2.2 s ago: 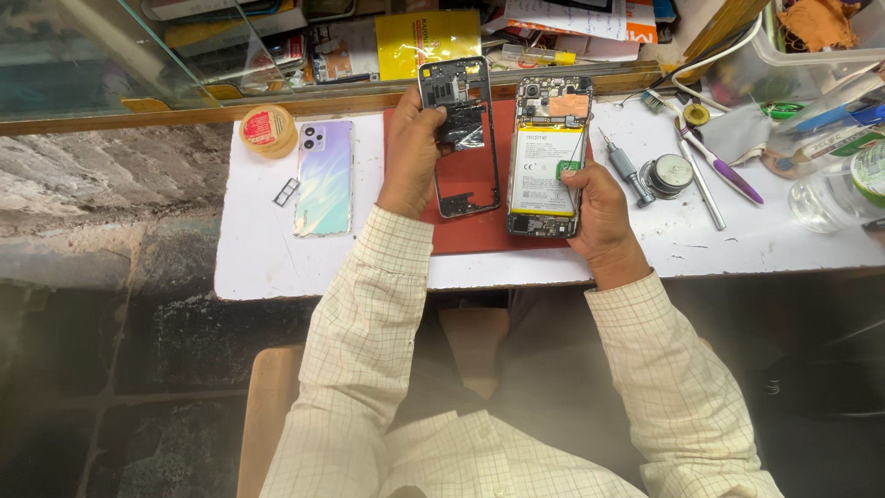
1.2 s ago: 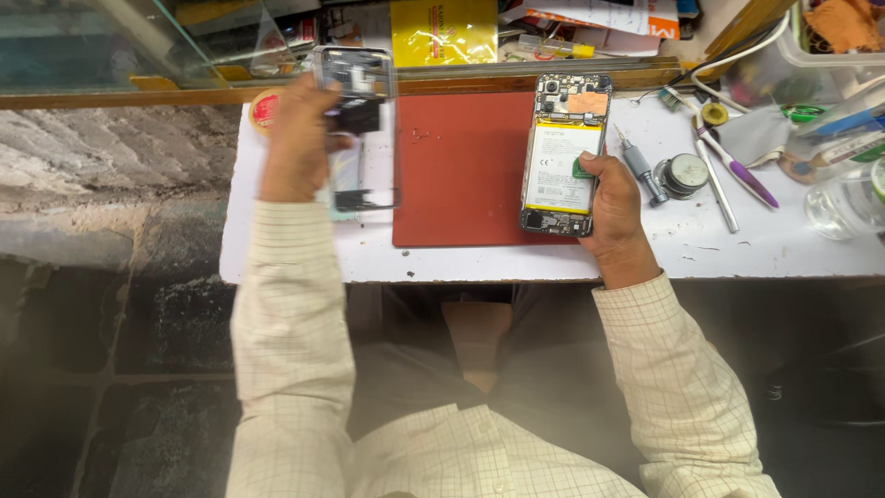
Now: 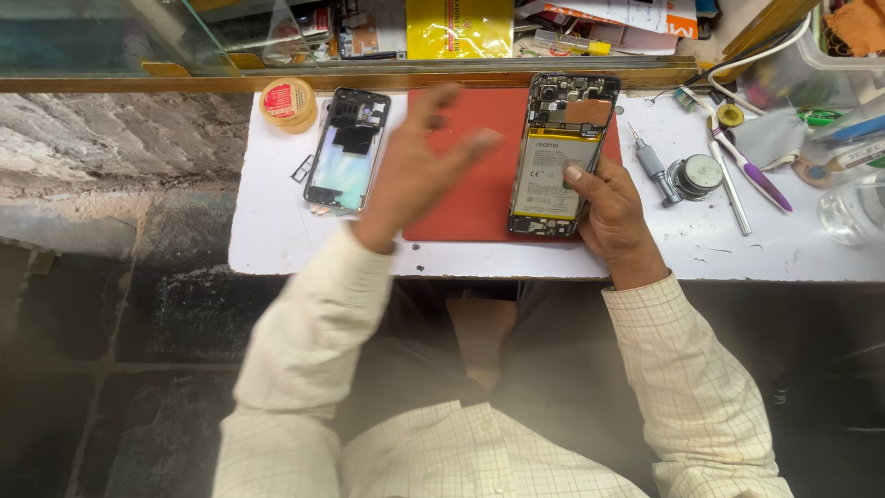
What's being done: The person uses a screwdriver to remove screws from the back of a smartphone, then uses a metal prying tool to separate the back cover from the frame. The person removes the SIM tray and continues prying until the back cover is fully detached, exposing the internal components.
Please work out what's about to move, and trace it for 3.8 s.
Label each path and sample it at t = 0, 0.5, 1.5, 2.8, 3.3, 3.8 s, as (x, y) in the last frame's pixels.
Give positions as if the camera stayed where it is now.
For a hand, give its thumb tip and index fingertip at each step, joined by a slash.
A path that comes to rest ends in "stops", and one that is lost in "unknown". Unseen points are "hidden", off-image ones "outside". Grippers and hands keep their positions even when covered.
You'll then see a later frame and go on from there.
small flat metal prying tool: hidden (589, 169) hidden (607, 166) (612, 163) (594, 169)
left hand: (491, 144)/(457, 94) (593, 140)/(569, 119) (571, 154)/(555, 92) (587, 153)/(556, 100) (574, 152)/(547, 94) (567, 156)/(545, 99)
right hand: (573, 170)/(553, 151) (590, 169)/(571, 155) (602, 164)/(578, 142) (626, 167)/(599, 144) (629, 164)/(605, 154) (606, 169)/(587, 142)

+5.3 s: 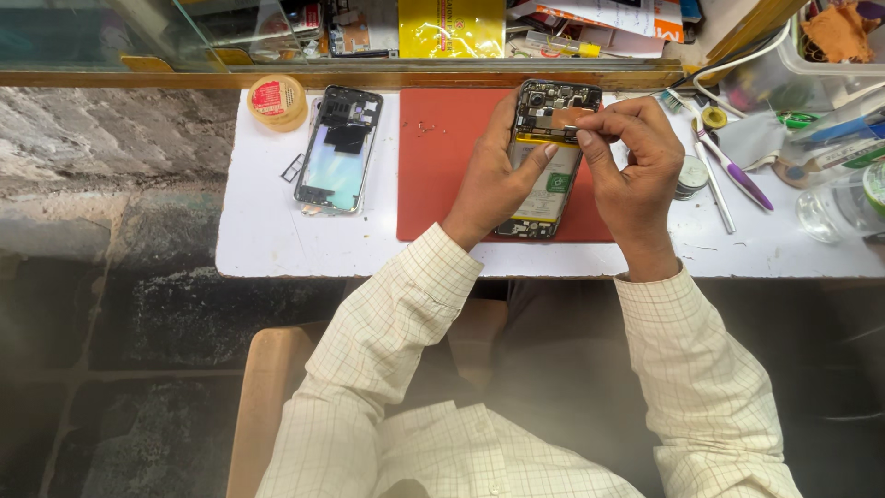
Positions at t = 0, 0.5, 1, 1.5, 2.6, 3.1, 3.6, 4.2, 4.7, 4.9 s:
opened smartphone body: (546, 160) (546, 162) (544, 161) (542, 162) (544, 164) (546, 162) (543, 162) (525, 153) (526, 147) (522, 144)
small flat metal prying tool: (573, 130) (568, 129) (568, 129) (562, 130) (563, 132) (570, 130) (570, 129) (672, 150) (740, 178) (737, 176)
yellow-edged phone battery: (542, 181) (542, 183) (541, 182) (539, 183) (541, 186) (542, 184) (538, 182) (525, 171) (526, 166) (522, 162)
left hand: (553, 149)/(534, 85) (552, 151)/(534, 87) (553, 151)/(536, 89) (551, 151)/(530, 88) (551, 151)/(532, 89) (554, 151)/(533, 88) (550, 150)/(533, 89) (528, 134)/(512, 81) (527, 131)/(522, 78) (519, 119)/(520, 75)
right hand: (577, 133)/(581, 123) (574, 126)/(576, 116) (574, 126)/(573, 119) (568, 129)/(570, 120) (571, 133)/(569, 126) (578, 127)/(578, 124) (579, 130)/(580, 123) (681, 158)/(693, 148) (747, 193)/(753, 191) (723, 195)/(731, 192)

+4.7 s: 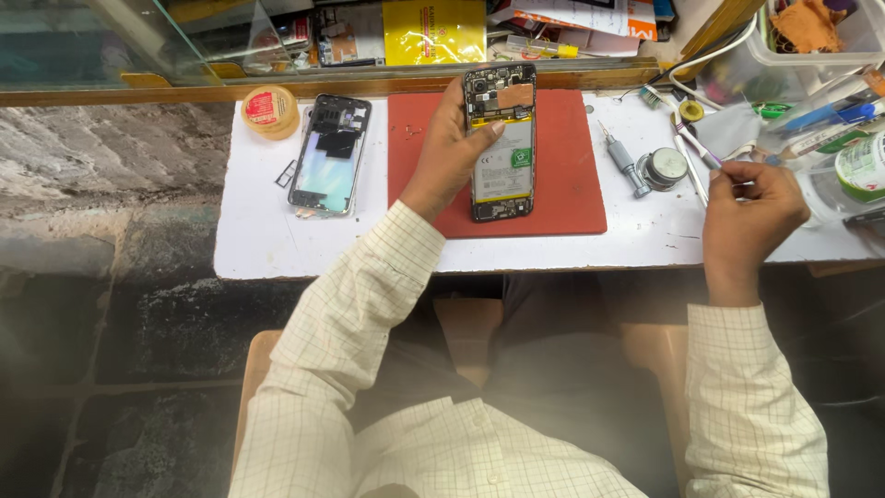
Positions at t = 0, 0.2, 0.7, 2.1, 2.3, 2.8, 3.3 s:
opened smartphone body: (501, 142) (497, 139) (488, 142) (462, 129) (463, 126) (455, 127) (471, 135)
yellow-edged phone battery: (502, 160) (498, 157) (493, 160) (479, 159) (475, 163) (498, 164) (601, 143)
left hand: (501, 126)/(493, 76) (492, 115)/(490, 73) (477, 109)/(470, 80) (438, 95)/(482, 77) (408, 93)/(481, 76) (385, 90)/(469, 77) (403, 85)/(484, 86)
right hand: (720, 176)/(725, 174) (698, 180)/(705, 177) (566, 191)/(576, 180) (514, 156)/(519, 156) (472, 185)/(500, 149) (503, 182)/(524, 152) (608, 167)/(618, 145)

